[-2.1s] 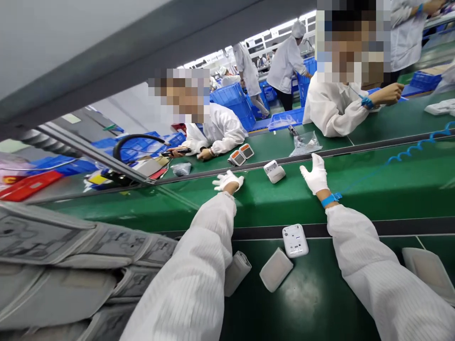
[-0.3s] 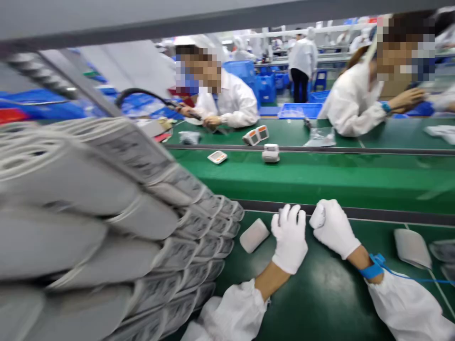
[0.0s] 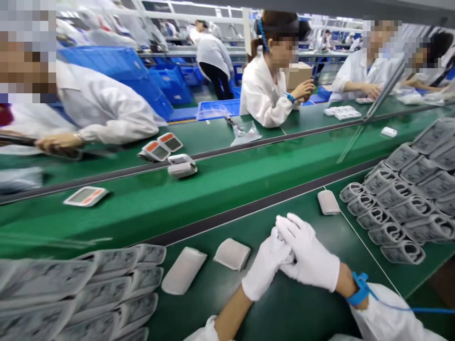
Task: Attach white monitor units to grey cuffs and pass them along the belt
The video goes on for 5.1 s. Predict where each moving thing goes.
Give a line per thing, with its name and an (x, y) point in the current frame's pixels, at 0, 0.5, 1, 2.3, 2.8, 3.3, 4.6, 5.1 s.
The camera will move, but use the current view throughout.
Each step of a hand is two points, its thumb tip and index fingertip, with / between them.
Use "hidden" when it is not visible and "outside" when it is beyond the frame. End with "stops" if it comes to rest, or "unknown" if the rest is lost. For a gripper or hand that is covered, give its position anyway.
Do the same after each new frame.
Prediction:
white monitor unit: (286, 242) (287, 223) (248, 182) (239, 180) (237, 172) (239, 172) (238, 169) (268, 142)
rolled grey cuff: (328, 202) (312, 207) hidden (252, 182) (259, 182) (242, 196) (239, 180) (269, 148)
rolled grey cuff: (232, 254) (232, 254) (232, 254) (232, 254) (232, 254) (232, 254) (232, 254) (245, 234)
left hand: (294, 246)/(293, 232) (288, 208)/(286, 202) (190, 178)/(236, 145) (256, 198)/(223, 148) (257, 185)/(239, 155) (249, 179)/(246, 166) (236, 185)/(231, 160) unknown
right hand: (289, 258)/(280, 224) (306, 214)/(301, 184) unknown

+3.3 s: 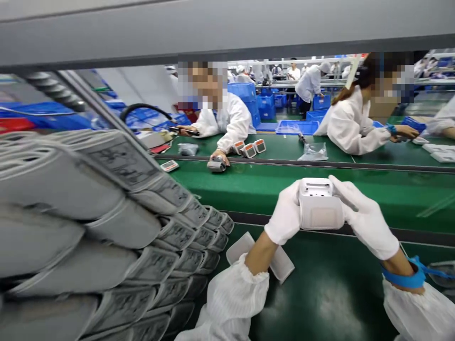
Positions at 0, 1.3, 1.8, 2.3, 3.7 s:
white monitor unit: (316, 188) (297, 185) (333, 164) (325, 166) (267, 164)
rolled grey cuff: (321, 212) (300, 194) (333, 170) (324, 173) (267, 172)
rolled grey cuff: (282, 264) (282, 264) (295, 248) (304, 236) (295, 227)
left hand: (329, 198)/(324, 184) (301, 197)/(303, 173) unknown
right hand: (332, 205)/(330, 177) (301, 190)/(303, 174) (326, 176)/(340, 170) (318, 180)/(326, 168) (291, 233)/(293, 205)

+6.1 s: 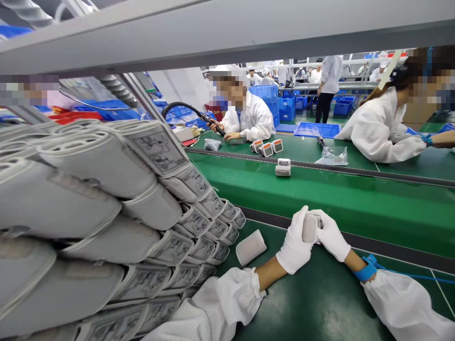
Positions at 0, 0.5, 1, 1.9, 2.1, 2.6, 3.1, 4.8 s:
rolled grey cuff: (310, 228) (312, 224) (308, 223) (308, 224) (308, 223) (307, 222) (303, 219) (351, 274)
left hand: (313, 236)/(306, 208) (315, 230)/(309, 210) (313, 221)/(311, 225) (319, 230)/(312, 219) (317, 224)/(311, 219) (311, 224)/(307, 212) (306, 222)/(302, 212) (344, 297)/(357, 256)
right hand: (307, 225)/(306, 218) (311, 222)/(311, 206) (310, 221)/(306, 207) (319, 223)/(316, 216) (310, 217)/(307, 211) (306, 216)/(305, 208) (307, 219)/(303, 206) unknown

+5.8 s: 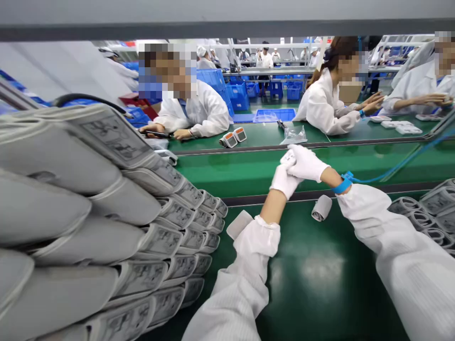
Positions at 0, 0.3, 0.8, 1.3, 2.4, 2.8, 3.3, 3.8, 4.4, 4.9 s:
rolled grey cuff: (321, 208) (321, 208) (335, 143) (305, 140) (310, 154) (321, 154) (310, 159) (310, 169) (312, 171) (319, 177)
white monitor unit: (289, 159) (274, 161) (295, 157) (286, 155) (295, 160) (303, 150) (297, 143) (306, 156) (308, 150) (317, 155)
left hand: (293, 156)/(296, 150) (269, 154)/(269, 144) (306, 155)/(299, 131) (281, 124)/(289, 135) unknown
right hand: (284, 165)/(285, 154) (313, 215)/(314, 187) (318, 163)/(335, 121) (297, 161)/(297, 125) (307, 165)/(297, 138) (313, 170)/(305, 139) (319, 148)/(310, 136) (315, 166)/(307, 147) (314, 161)/(312, 154) (311, 162)/(308, 152)

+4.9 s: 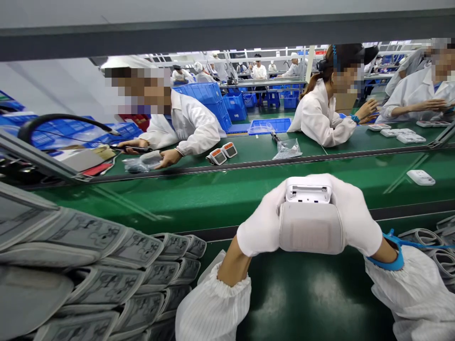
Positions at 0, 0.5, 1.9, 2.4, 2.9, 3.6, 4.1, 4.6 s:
rolled grey cuff: (311, 227) (308, 214) (303, 171) stops
rolled grey cuff: hidden hidden (223, 261) (223, 261) (223, 261) (217, 276) (320, 167) (320, 146)
white monitor unit: (308, 191) (303, 181) (298, 164) stops
white monitor unit: (421, 177) (421, 177) (421, 177) (330, 195) (299, 201) outside (286, 194) (292, 164)
left hand: (307, 197)/(304, 195) (314, 210)/(309, 186) (302, 217)/(306, 219) (304, 213)/(310, 213) (299, 196)/(306, 194) outside (298, 180)/(293, 177) (295, 153)/(301, 144)

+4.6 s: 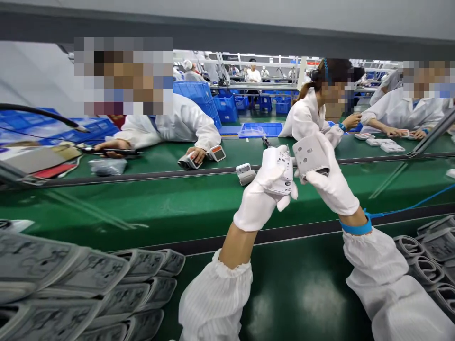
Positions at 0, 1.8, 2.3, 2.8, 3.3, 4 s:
rolled grey cuff: (311, 156) (308, 170) (292, 190) (281, 205) (283, 203) (278, 198)
white monitor unit: (282, 174) (287, 166) (283, 164) (284, 175) (286, 176) (279, 184)
left hand: (286, 163)/(293, 153) (296, 182)/(286, 147) (289, 168)/(290, 159) unknown
right hand: (305, 176)/(314, 128) (297, 188)/(300, 146) (300, 180)/(297, 151) (305, 192)/(303, 161) (296, 191)/(289, 160) (288, 190)/(279, 183)

